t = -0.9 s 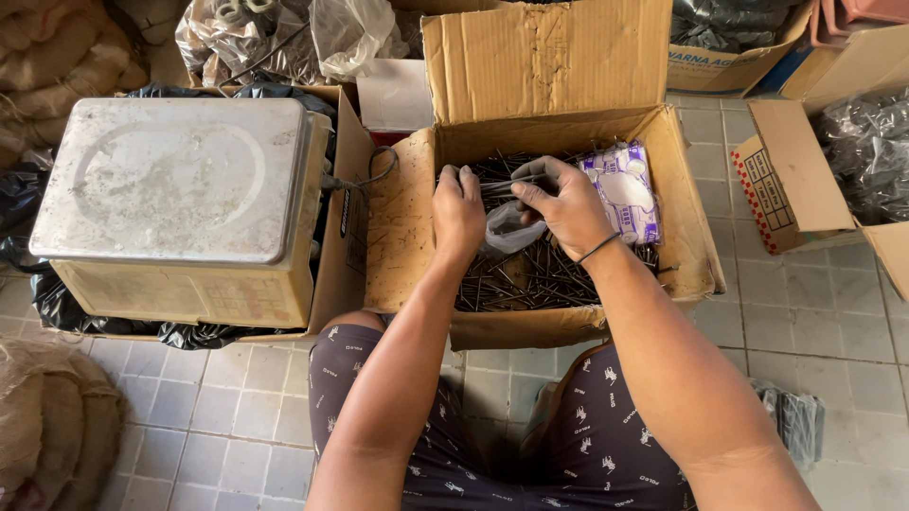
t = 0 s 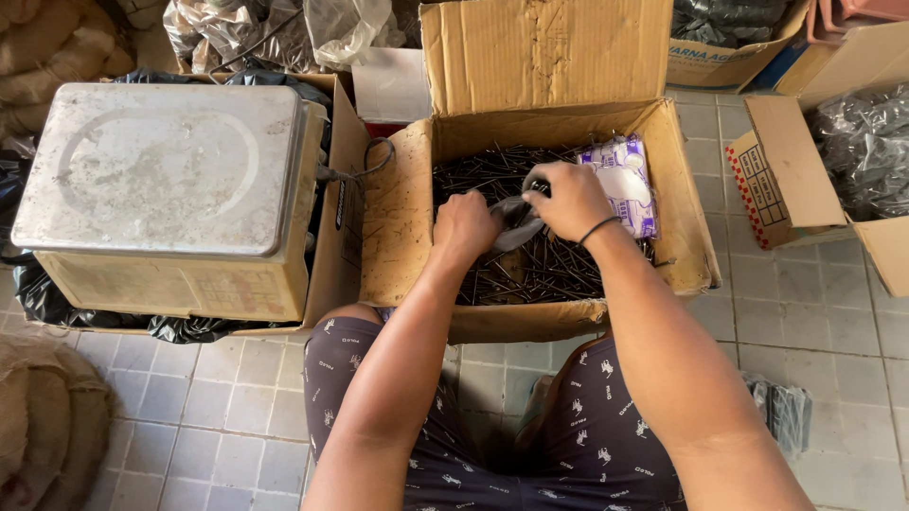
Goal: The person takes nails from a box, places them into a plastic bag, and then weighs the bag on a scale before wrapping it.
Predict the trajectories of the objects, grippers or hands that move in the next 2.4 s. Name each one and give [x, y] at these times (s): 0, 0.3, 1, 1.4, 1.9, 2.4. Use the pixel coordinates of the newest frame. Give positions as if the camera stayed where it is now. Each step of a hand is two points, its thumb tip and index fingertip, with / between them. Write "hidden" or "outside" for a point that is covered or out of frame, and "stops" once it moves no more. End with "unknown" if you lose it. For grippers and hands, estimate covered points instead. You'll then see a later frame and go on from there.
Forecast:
bunch of dark nails: [537, 187] [519, 200] hidden hidden hidden hidden
left hand: [498, 209]/[475, 209] [494, 225]/[483, 225] [488, 208]/[487, 203] [487, 205]/[484, 196] [493, 204]/[483, 190] [491, 200]/[479, 187]
right hand: [530, 195]/[527, 183] [514, 203]/[510, 195] [526, 219]/[521, 219] [535, 214]/[539, 186] [533, 201]/[542, 196] [539, 257]/[547, 257]

